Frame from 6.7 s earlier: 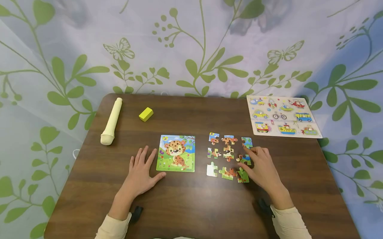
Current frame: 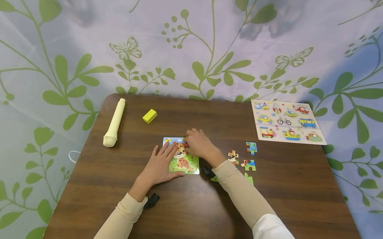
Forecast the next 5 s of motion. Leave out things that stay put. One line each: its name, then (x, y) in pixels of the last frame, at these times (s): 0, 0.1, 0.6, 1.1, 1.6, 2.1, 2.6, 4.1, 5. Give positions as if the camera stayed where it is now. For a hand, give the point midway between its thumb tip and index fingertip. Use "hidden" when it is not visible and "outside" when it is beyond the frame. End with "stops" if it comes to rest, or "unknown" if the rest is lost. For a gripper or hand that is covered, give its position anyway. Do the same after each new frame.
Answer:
blue corner jigsaw piece with tree leaves: (251, 147) (251, 147) (251, 147) (251, 147) (251, 149) (204, 145) (193, 145) stops
right hand: (186, 148) (186, 147) (186, 148) (217, 139) (257, 150) (212, 146) (196, 147) (192, 151) (190, 148)

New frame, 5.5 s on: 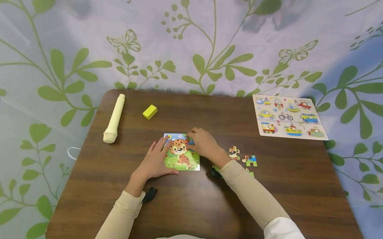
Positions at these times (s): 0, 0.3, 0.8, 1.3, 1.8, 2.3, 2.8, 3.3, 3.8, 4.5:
jigsaw piece with flowers and leopard cheek: hidden hidden hidden hidden hidden hidden hidden hidden (219, 153) (177, 149)
right hand: (189, 143) (190, 142) (190, 143) (191, 142) (191, 143) (188, 144) (195, 142) (196, 145) (222, 155) (185, 152)

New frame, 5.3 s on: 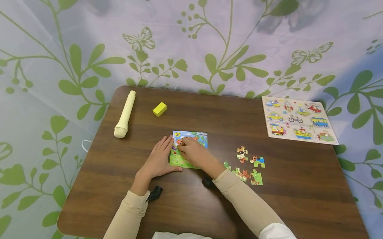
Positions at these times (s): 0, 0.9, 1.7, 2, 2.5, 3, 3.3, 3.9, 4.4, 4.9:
jigsaw piece with leopard face: (242, 154) (242, 153) (242, 154) (230, 149) (189, 149) (189, 149) (190, 149) (188, 149) (191, 147) (191, 147)
right hand: (181, 151) (243, 151) (245, 156) (232, 151) (191, 147) (192, 150) (191, 151) (190, 155) (212, 152) (265, 164)

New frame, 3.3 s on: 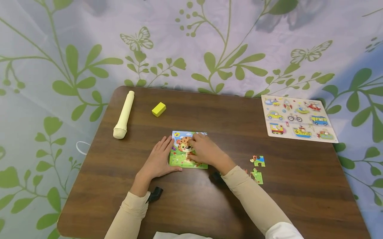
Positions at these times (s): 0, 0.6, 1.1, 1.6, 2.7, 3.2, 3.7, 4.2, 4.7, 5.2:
jigsaw piece with blue pond and tail tip: (259, 161) (259, 161) (259, 161) (258, 161) (202, 148) stops
right hand: (191, 151) (190, 155) (211, 151) (265, 163) (205, 151) stops

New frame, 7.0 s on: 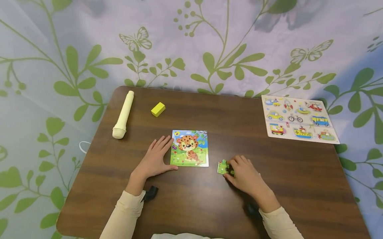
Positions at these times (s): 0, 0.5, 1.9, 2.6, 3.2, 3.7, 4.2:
green grass corner jigsaw piece: (223, 168) (185, 156) (176, 158) stops
jigsaw piece with leopard legs and grass: hidden (240, 174) (240, 174) (240, 174) (241, 174) (222, 169) (190, 157)
right hand: (229, 172) (192, 159) (179, 158) (188, 158) (246, 177) (228, 171) (195, 159)

